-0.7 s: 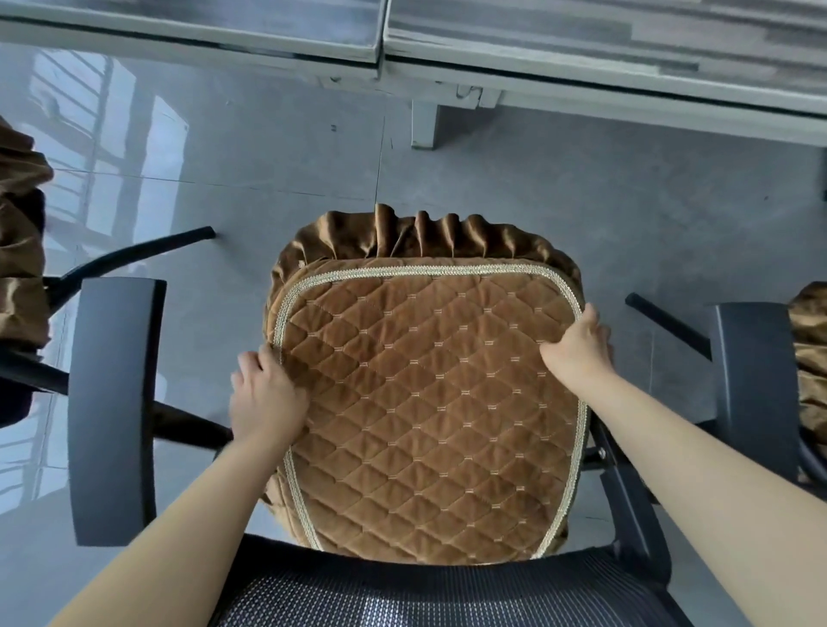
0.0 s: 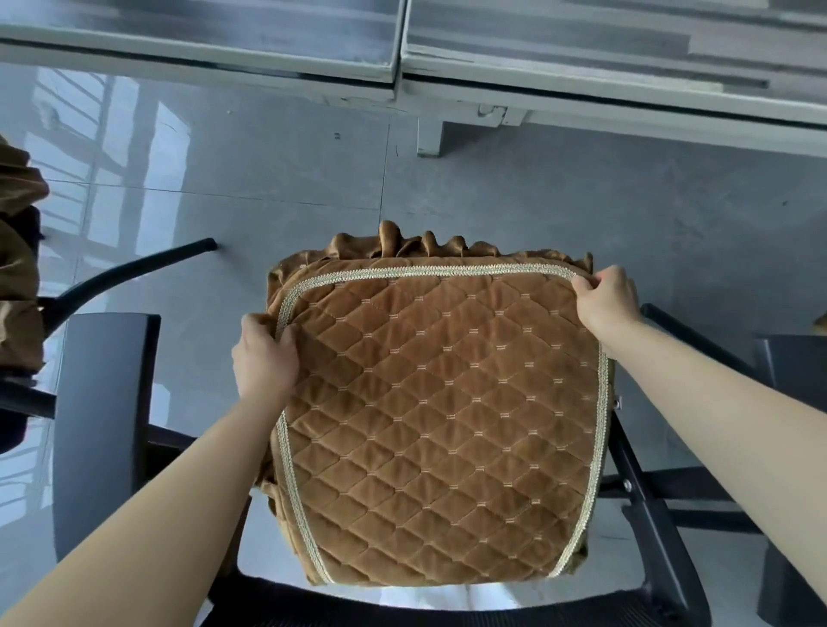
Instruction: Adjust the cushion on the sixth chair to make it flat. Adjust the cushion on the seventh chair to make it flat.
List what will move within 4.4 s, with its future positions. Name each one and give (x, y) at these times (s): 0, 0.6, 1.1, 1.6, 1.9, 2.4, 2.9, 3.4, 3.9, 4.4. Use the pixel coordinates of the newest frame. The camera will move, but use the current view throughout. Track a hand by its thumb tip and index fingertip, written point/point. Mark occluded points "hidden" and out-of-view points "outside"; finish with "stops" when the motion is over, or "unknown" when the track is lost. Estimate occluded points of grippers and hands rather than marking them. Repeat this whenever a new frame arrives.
brown quilted ruffled cushion: (18, 259) (18, 259) (18, 259) (18, 259) (18, 259) (18, 259) (18, 259) (18, 259) (18, 259) outside
left hand: (287, 321)/(266, 321) (295, 320)/(289, 346) (283, 326)/(275, 342) (316, 512)/(299, 455) outside unknown
right hand: (583, 274)/(599, 281) (586, 295)/(605, 310) (565, 326)/(598, 325) (564, 491)/(587, 440) outside unknown

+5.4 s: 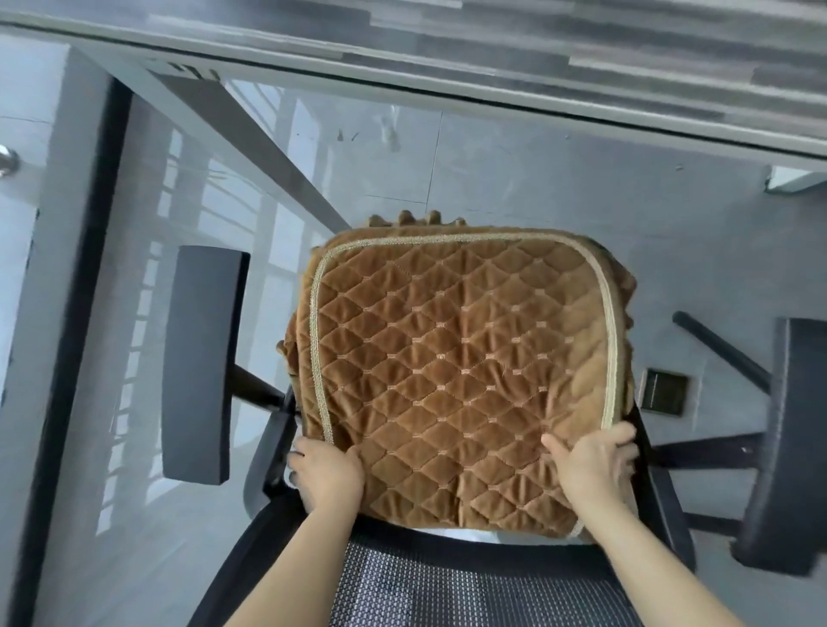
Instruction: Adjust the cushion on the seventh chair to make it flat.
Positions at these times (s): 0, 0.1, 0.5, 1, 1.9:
brown quilted ruffled cushion: (463, 381) (459, 382) (457, 384) (481, 363) (468, 390)
left hand: (350, 453)/(298, 450) (345, 460)/(300, 450) (347, 376)/(308, 340) (377, 285)/(334, 277) (371, 265)/(335, 263)
right hand: (546, 439)/(609, 430) (543, 462)/(608, 446) (565, 342)/(633, 319) (615, 306)/(653, 308) (587, 263)/(604, 256)

